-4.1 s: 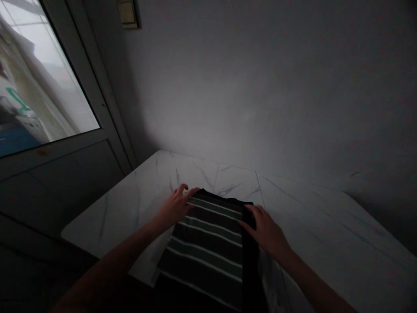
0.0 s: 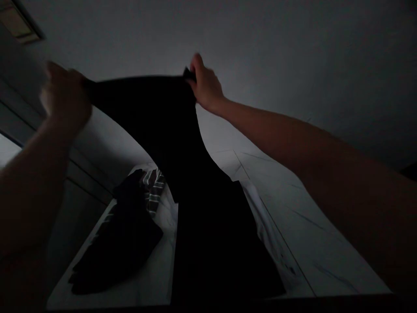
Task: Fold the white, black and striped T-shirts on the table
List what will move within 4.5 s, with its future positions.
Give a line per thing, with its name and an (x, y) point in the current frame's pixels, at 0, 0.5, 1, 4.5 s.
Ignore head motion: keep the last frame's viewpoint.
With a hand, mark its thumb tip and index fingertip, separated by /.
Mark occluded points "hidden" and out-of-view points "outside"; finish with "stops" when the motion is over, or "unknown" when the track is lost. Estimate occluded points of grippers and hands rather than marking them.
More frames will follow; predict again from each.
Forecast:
black T-shirt: (163, 122) (122, 198) (126, 204) hidden
right hand: (189, 86)/(190, 70) (134, 222)/(126, 213) (226, 192)/(224, 188) (250, 227)/(237, 213)

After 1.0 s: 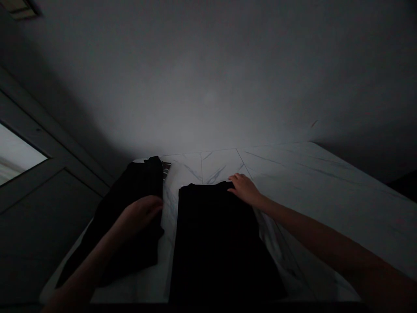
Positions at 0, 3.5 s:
left hand: (159, 207)/(161, 206) (153, 244)/(155, 232)
right hand: (227, 190)/(225, 186) (251, 227)/(238, 213)

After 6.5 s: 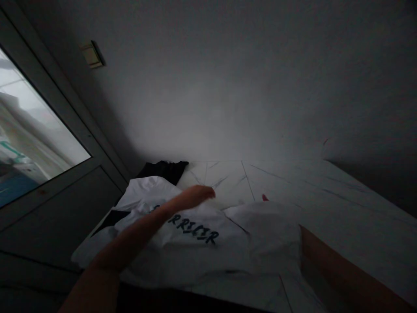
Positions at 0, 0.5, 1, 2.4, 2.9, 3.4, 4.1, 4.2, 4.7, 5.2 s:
white T-shirt with lettering: (163, 226) (189, 241) (219, 234) (226, 207) (248, 243) (232, 221) (231, 224) stops
left hand: (210, 196)/(214, 199) (163, 185)/(164, 184) (190, 239)/(195, 233) unknown

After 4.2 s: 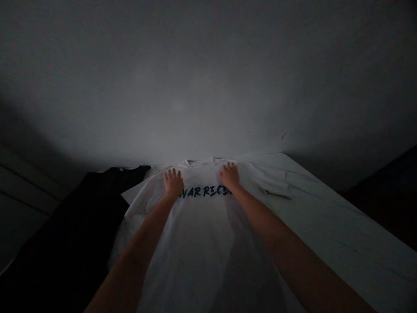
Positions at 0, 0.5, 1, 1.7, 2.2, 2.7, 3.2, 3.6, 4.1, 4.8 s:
white T-shirt with lettering: (203, 230) (203, 230) (205, 234) (207, 237) (206, 241) (206, 244) (206, 244) (206, 244) (204, 221) (204, 228)
left hand: (181, 181)/(179, 173) (169, 206)/(167, 195) (126, 286)/(127, 266) (121, 304)/(117, 299) unknown
right hand: (220, 173)/(224, 168) (234, 197)/(241, 189) (298, 254)/(306, 241) (315, 277)/(313, 281) (335, 286)/(329, 274) (326, 287)/(309, 263) (289, 275)/(281, 244) (219, 209)/(214, 196) (219, 160)/(219, 160) (224, 174)/(224, 168)

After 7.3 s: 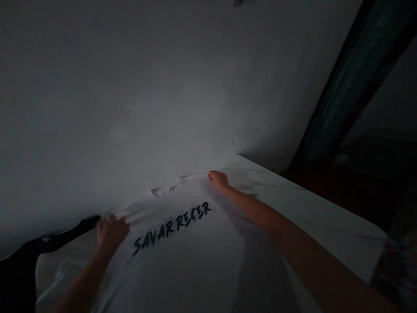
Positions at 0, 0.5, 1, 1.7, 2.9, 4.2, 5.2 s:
white T-shirt with lettering: (189, 265) (191, 257) (194, 281) (194, 281) (198, 294) (204, 273) (219, 294)
left hand: (131, 221)/(133, 214) (233, 186)/(225, 179) (231, 190)/(227, 183) outside/(116, 294) outside (130, 209)/(130, 204) (136, 263)/(142, 247)
right hand: (209, 179)/(208, 177) (241, 168)/(239, 170) (240, 192)/(235, 183) (128, 262)/(126, 244) (137, 206)/(138, 206) (142, 254)/(136, 241) (144, 277)/(137, 263)

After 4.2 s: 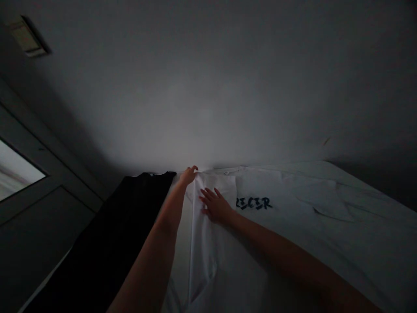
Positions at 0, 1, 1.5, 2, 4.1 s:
white T-shirt with lettering: (251, 252) (264, 278) (274, 267) (279, 277) (248, 243)
left hand: (197, 174)/(197, 171) (198, 212)/(203, 204) outside outside (257, 164)/(254, 165)
right hand: (203, 209)/(199, 198) (203, 224)/(199, 213) outside outside (283, 201)/(285, 187)

